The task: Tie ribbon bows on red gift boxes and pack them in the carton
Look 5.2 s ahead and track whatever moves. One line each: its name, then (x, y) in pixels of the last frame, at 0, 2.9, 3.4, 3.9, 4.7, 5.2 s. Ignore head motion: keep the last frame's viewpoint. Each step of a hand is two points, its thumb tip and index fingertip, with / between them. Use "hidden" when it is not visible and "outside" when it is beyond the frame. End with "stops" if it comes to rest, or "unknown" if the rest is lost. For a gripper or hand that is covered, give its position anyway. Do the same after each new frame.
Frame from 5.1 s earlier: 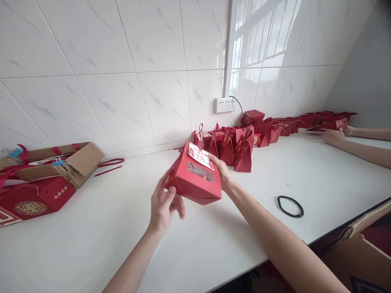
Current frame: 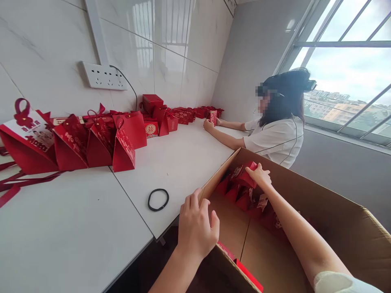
plain red gift box with window and strap: hidden (154, 126) (157, 125) (166, 117) hidden hidden
left hand: (210, 211)/(210, 205) (153, 224)/(156, 211) unknown
right hand: (245, 166)/(258, 165) (163, 140)/(167, 139) (160, 118)/(164, 117) (179, 102)/(180, 108) unknown

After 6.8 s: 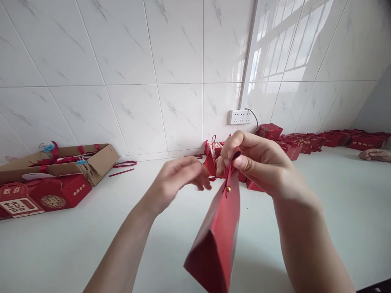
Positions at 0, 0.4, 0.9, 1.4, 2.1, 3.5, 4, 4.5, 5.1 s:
plain red gift box with window and strap: (218, 232) (230, 237) (218, 230) (217, 224) (214, 231) hidden hidden (186, 179) (193, 194)
left hand: (205, 167)/(212, 183) (232, 196)/(232, 166) (221, 181)/(216, 188) (216, 172)/(222, 182) (217, 177)/(216, 184) unknown
right hand: (230, 158)/(232, 159) (226, 168)/(229, 166) (231, 145)/(216, 160) (217, 145)/(220, 164) (216, 144)/(218, 162) (206, 165)/(187, 188) (198, 172)/(185, 193) (197, 162)/(199, 174) (196, 179)/(190, 177)

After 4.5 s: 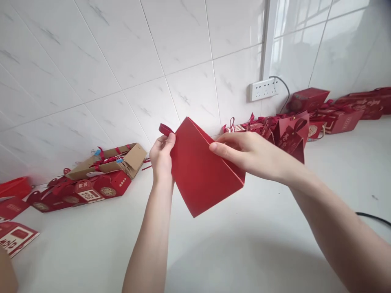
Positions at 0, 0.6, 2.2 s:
plain red gift box with window and strap: (203, 167) (210, 181) (240, 183)
left hand: (175, 132)/(174, 138) (185, 135)/(189, 146) (227, 159)/(230, 142)
right hand: (210, 149)/(216, 161) (212, 166)/(207, 164) (222, 130)/(210, 151)

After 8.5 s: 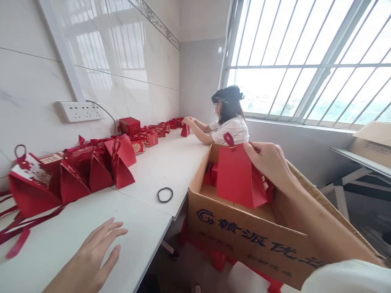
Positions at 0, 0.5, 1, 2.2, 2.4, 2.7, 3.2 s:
plain red gift box with window and strap: (239, 175) (239, 176) (240, 177) (263, 179) (260, 181) stops

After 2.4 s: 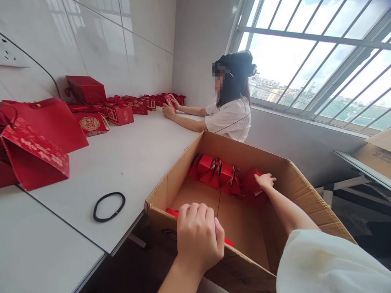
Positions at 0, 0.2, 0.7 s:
left hand: (214, 219)/(214, 223) (213, 220)/(214, 224) (223, 231)/(215, 228)
right hand: (251, 177)/(255, 176) (248, 179)/(251, 177) (246, 162)/(248, 167)

